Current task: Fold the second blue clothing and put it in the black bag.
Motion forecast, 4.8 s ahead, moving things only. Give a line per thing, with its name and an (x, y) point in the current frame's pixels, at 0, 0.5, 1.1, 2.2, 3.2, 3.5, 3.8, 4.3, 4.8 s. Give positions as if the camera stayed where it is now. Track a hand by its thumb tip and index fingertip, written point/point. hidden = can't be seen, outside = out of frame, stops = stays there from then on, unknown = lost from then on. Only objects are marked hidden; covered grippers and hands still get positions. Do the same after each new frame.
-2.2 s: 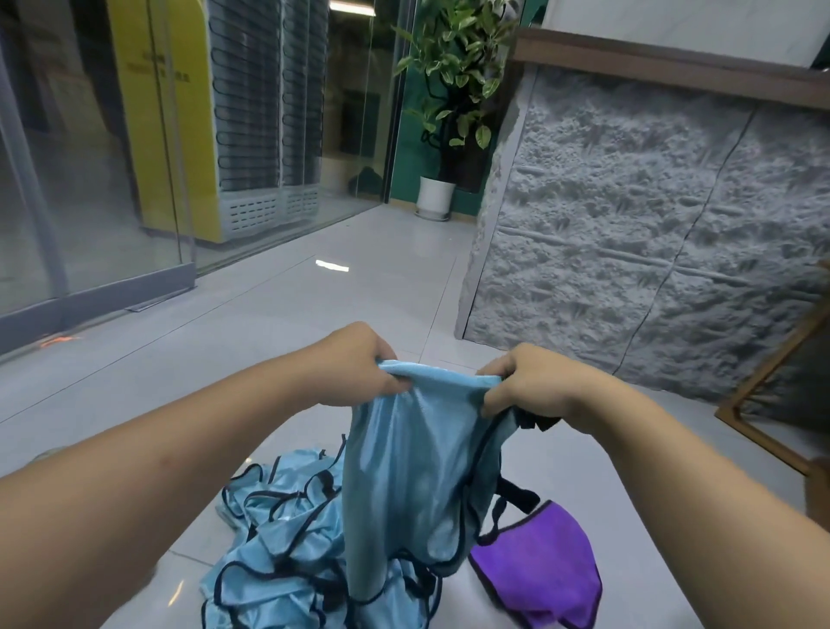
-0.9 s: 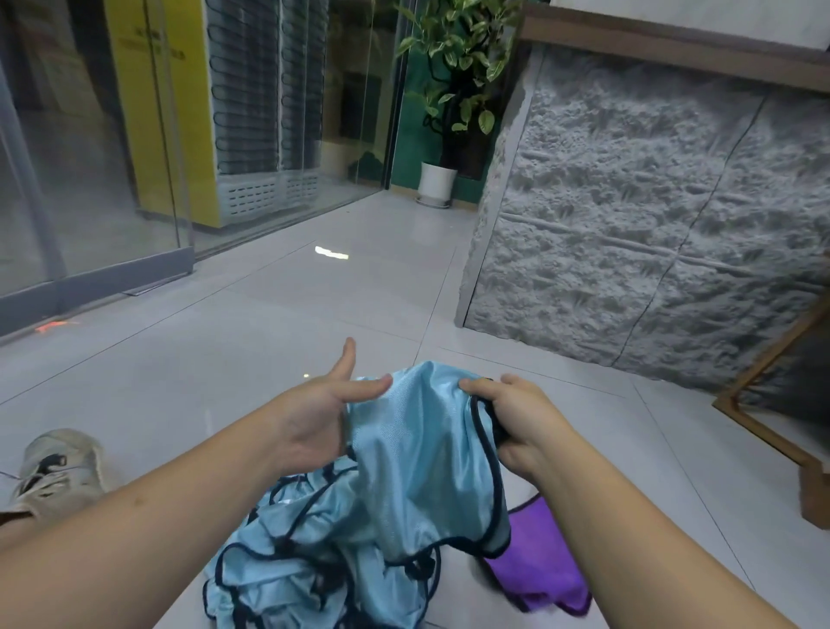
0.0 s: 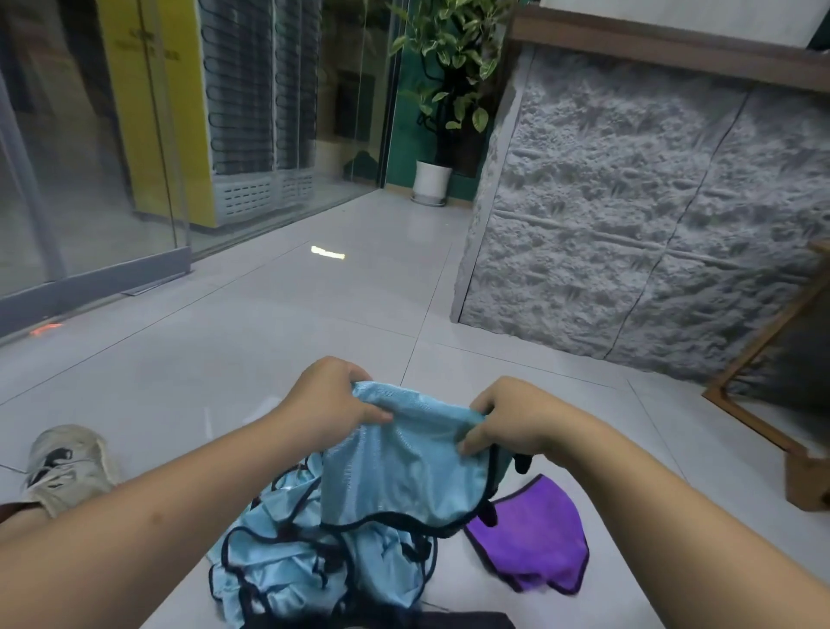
light blue sports vest with black trim: (409, 457) (407, 476) (403, 511) outside outside outside outside outside outside
black duffel bag: (389, 621) (389, 621) (389, 621) (389, 621) (389, 621) (389, 621) outside stops
left hand: (394, 418)/(380, 413) (376, 406)/(384, 417) (366, 470)/(376, 477) outside outside outside outside outside outside
right hand: (460, 453)/(470, 446) (492, 392)/(465, 433) (448, 497)/(446, 496) outside outside outside outside outside outside

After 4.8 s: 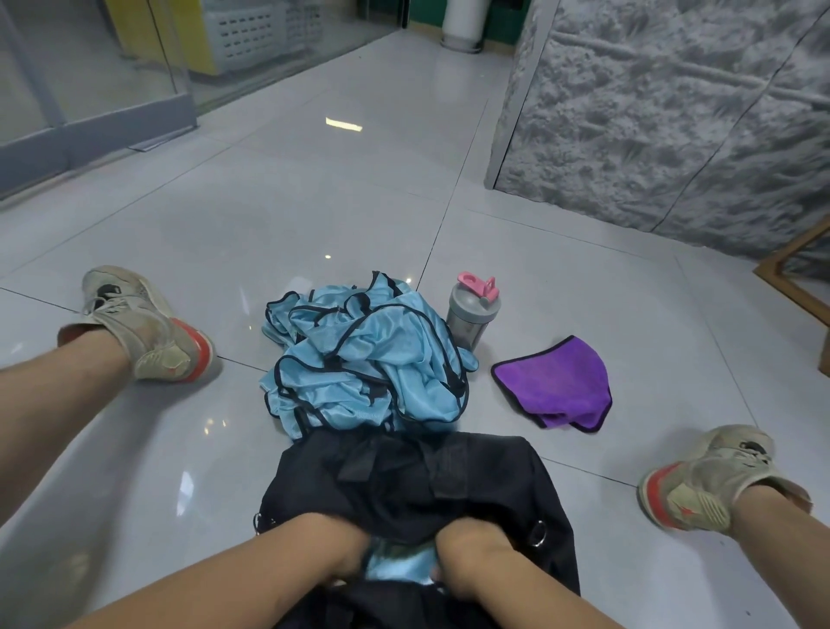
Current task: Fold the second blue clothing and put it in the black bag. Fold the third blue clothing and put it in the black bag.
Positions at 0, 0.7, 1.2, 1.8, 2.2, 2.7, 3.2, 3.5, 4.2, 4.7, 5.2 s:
light blue sports vest with black trim: (402, 562) (395, 461) stops
light blue sports vest with black trim: (383, 348) (383, 348) (396, 349) (397, 337) (408, 307) (415, 306) (406, 286) (401, 301) (433, 301) (430, 319) (429, 335)
black duffel bag: (415, 525) (404, 482) (414, 419) stops
left hand: (356, 566)/(355, 553) (409, 409)/(408, 407) (368, 351)/(360, 317) (333, 299)/(333, 304) (335, 226)/(349, 196) (337, 207)/(339, 167) (283, 153)/(289, 118) (274, 154)/(282, 123) (306, 146)/(324, 126) (322, 243)/(345, 168) (304, 211)/(326, 205)
right hand: (438, 567)/(452, 556) (448, 386)/(461, 405) (443, 409)/(456, 394) (474, 356)/(459, 353) (523, 268)/(522, 263) (524, 294)/(523, 273) (514, 301)/(549, 324) (513, 333)/(553, 358) (586, 289)/(589, 271) (610, 296)/(598, 273) (577, 297)/(564, 285)

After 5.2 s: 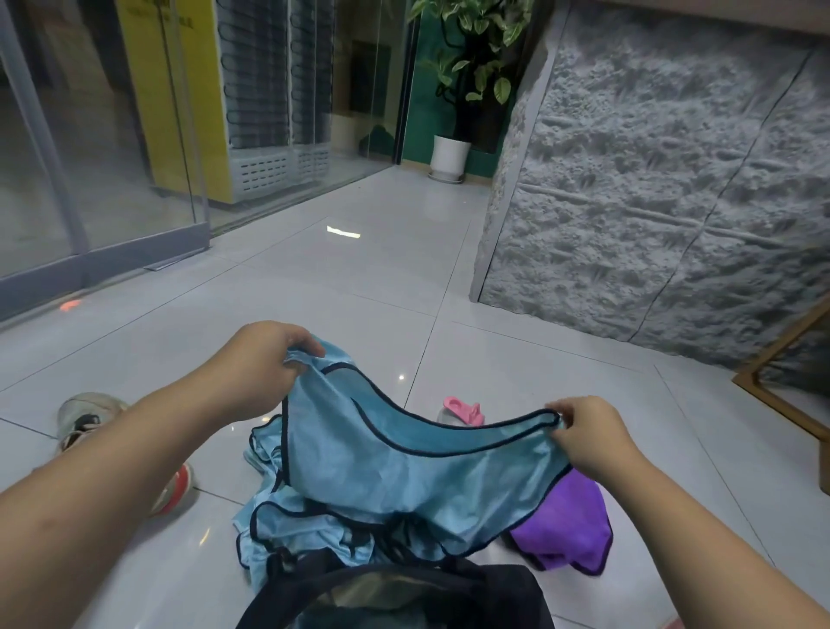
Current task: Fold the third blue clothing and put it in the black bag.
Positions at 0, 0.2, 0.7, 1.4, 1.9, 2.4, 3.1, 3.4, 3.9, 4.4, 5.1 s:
light blue sports vest with black trim: (415, 467) (414, 460) (441, 441) (473, 386) (524, 267) (508, 303) (499, 322) (496, 349) (505, 351) (498, 340) (477, 348)
left hand: (296, 358)/(317, 350) (286, 344)/(302, 345) (293, 279)/(313, 269) (298, 87)/(326, 93) outside outside (579, 70)/(567, 18) (553, 123)/(551, 41) (470, 316)/(481, 325) (447, 287)/(450, 265) (474, 284)/(493, 291)
right hand: (558, 433)/(544, 418) (559, 413)/(589, 426) (597, 352)/(603, 368) (749, 209)/(759, 230) outside (754, 37)/(741, 8) (589, 65)/(575, 43) (571, 88)/(547, 91) (598, 107)/(567, 108) (643, 119)/(629, 121) (579, 168)/(575, 162)

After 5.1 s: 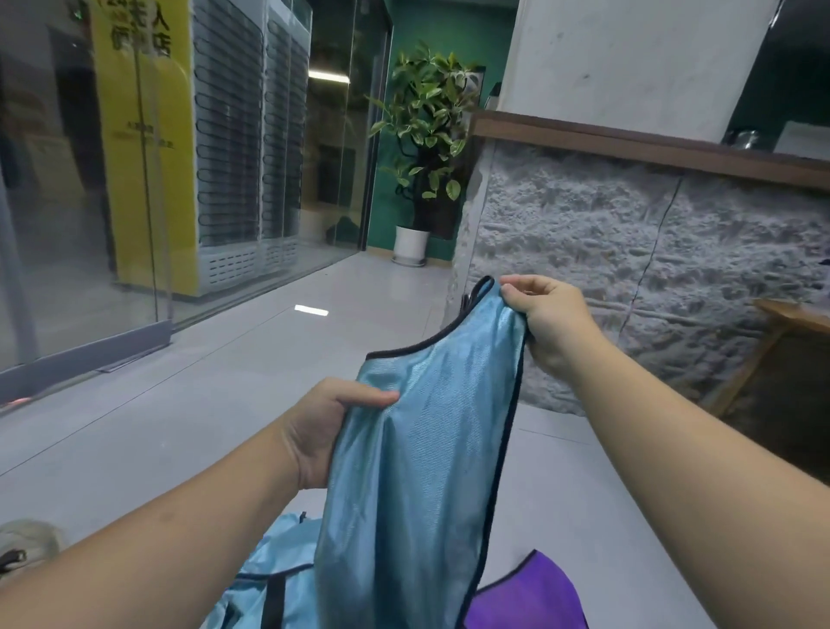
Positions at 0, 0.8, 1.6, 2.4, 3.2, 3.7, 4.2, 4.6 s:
light blue sports vest with black trim: (421, 467) (395, 473) (428, 506) (414, 496) (429, 511) (417, 518) (388, 534) (396, 516)
left hand: (405, 425)/(430, 417) (363, 337)/(389, 358) (401, 450)/(408, 425) (398, 425)/(392, 387) (378, 401)/(375, 410) (355, 421)/(377, 460) (370, 441)/(384, 462) (342, 441)/(339, 400)
right hand: (500, 296)/(496, 291) (441, 450)/(416, 454) (460, 408)/(444, 410) (473, 419)/(470, 412) (493, 429)/(492, 428) (476, 434)/(463, 433) (467, 456)/(430, 469) (444, 466)/(448, 418)

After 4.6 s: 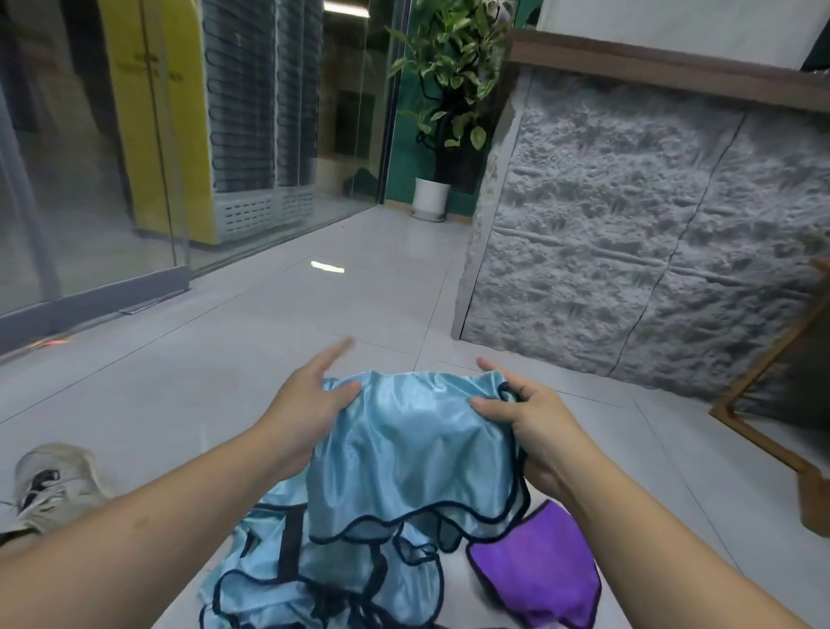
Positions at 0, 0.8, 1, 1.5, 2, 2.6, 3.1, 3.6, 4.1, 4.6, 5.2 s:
light blue sports vest with black trim: (415, 457) (423, 456) (419, 459) (409, 492) outside outside outside outside outside outside outside
left hand: (360, 380)/(357, 339) (374, 435)/(350, 436) (372, 436)/(359, 433) (351, 430)/(363, 432) (307, 583)/(329, 577) outside outside outside outside outside outside
right hand: (467, 409)/(472, 362) (492, 445)/(495, 442) (499, 442)/(491, 439) (477, 466)/(471, 466) outside outside outside outside outside outside outside

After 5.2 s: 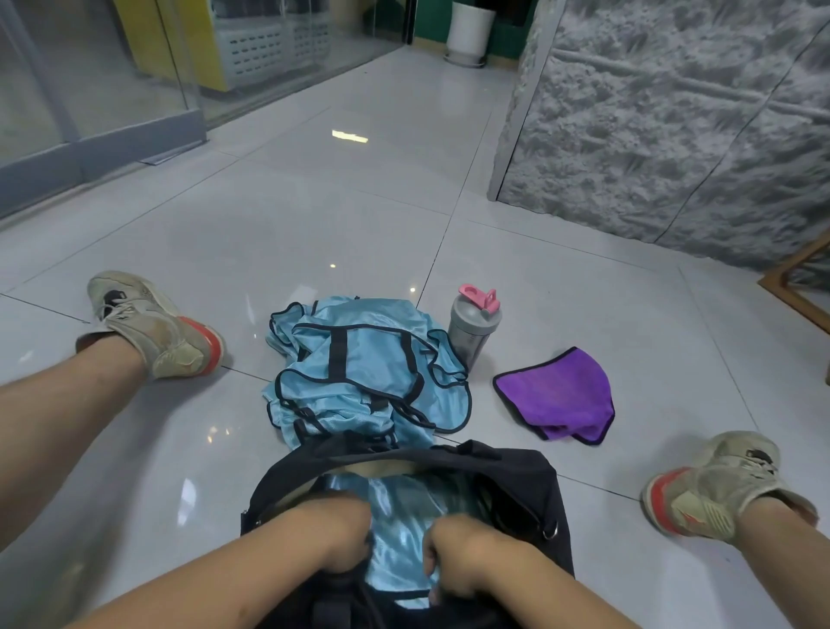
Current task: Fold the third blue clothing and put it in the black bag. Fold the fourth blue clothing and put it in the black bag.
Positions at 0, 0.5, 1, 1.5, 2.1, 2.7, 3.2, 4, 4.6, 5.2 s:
light blue sports vest with black trim: (405, 532) (407, 514) (407, 514) (407, 514) (407, 514) (407, 514) (407, 514) (407, 514) (407, 514) hidden
light blue sports vest with black trim: (370, 363) (370, 363) (370, 363) (377, 368) (397, 363) (374, 345) (397, 355) (367, 351) (384, 319) (403, 267)
black duffel bag: (409, 545) (409, 548) (397, 481) (397, 481) (397, 481) (397, 481) (397, 481) (397, 481) (397, 481) hidden
left hand: (366, 546)/(347, 544) (426, 447)/(425, 468) (350, 357)/(343, 337) (354, 371)/(352, 345) (424, 375)/(401, 329) (411, 339)/(389, 357) (378, 282)/(384, 309) (326, 252)/(316, 266) (325, 222)/(331, 222) (332, 3)/(356, 8)
right hand: (431, 595)/(431, 567) (414, 487)/(404, 482) (413, 378)/(416, 365) (460, 390)/(465, 382) (440, 375)/(436, 379) (407, 378)/(392, 365) (461, 377)/(465, 355) (454, 388)/(451, 390) (488, 277)/(480, 263) (581, 63)/(578, 38)

